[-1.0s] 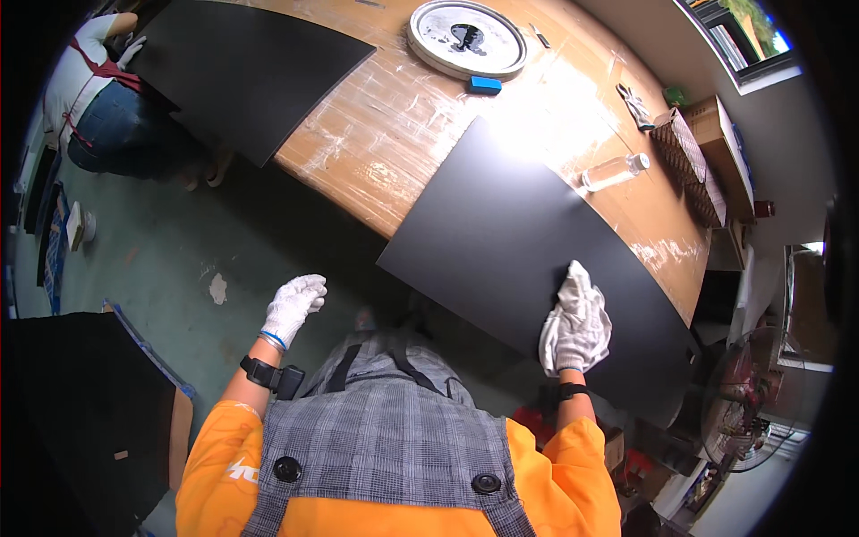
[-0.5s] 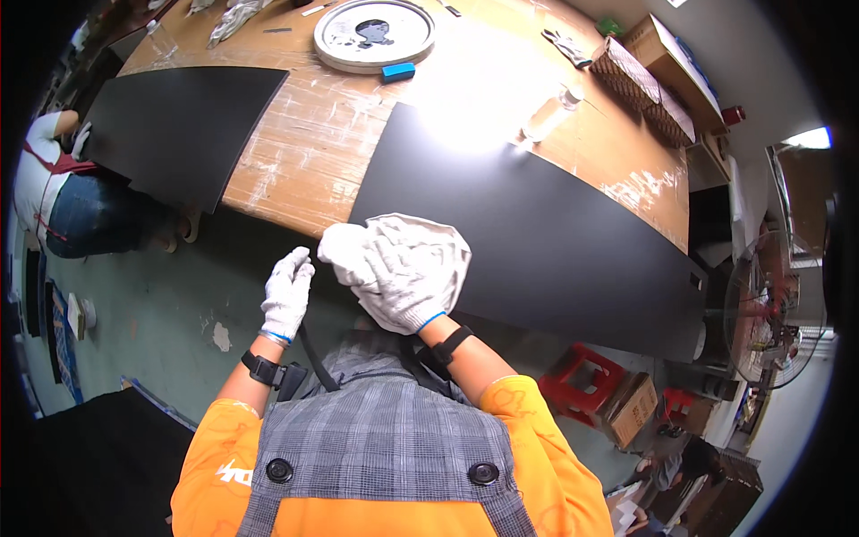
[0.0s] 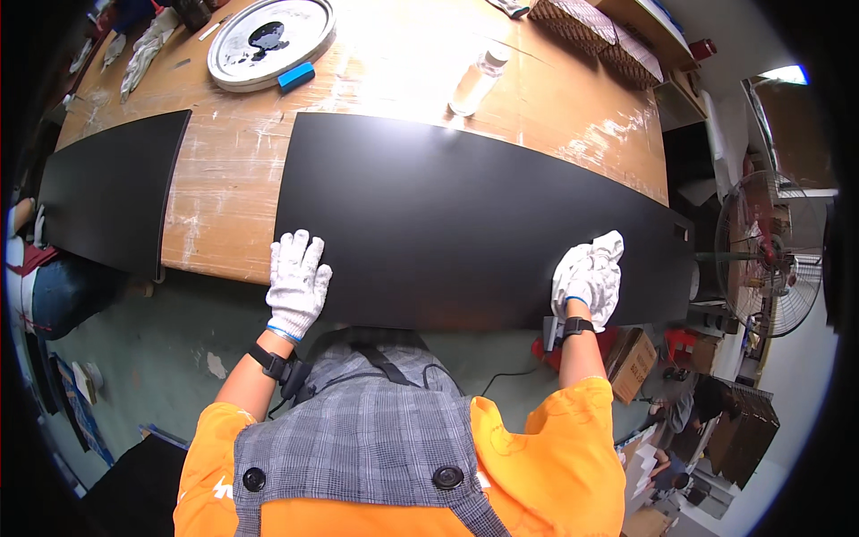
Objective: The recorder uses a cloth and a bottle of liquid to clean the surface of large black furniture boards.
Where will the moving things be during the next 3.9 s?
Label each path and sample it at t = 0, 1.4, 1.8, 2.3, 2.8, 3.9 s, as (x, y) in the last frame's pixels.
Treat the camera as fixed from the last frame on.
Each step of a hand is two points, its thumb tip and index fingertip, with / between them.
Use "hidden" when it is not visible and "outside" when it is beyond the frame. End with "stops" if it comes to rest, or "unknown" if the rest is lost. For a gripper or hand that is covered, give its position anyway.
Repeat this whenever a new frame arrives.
white cleaning cloth: (589, 277) (473, 244) (561, 288) (593, 285) (645, 280) (646, 281)
left hand: (325, 271)/(319, 241) (305, 271)/(307, 255) (305, 262)/(307, 250) (278, 259)/(280, 248) (575, 281)/(574, 276) (592, 290)/(587, 287)
right hand: (584, 246)/(606, 234) (455, 246)/(460, 213) (552, 269)/(566, 268) (590, 265)/(594, 252) (646, 263)/(662, 257) (645, 263)/(663, 258)

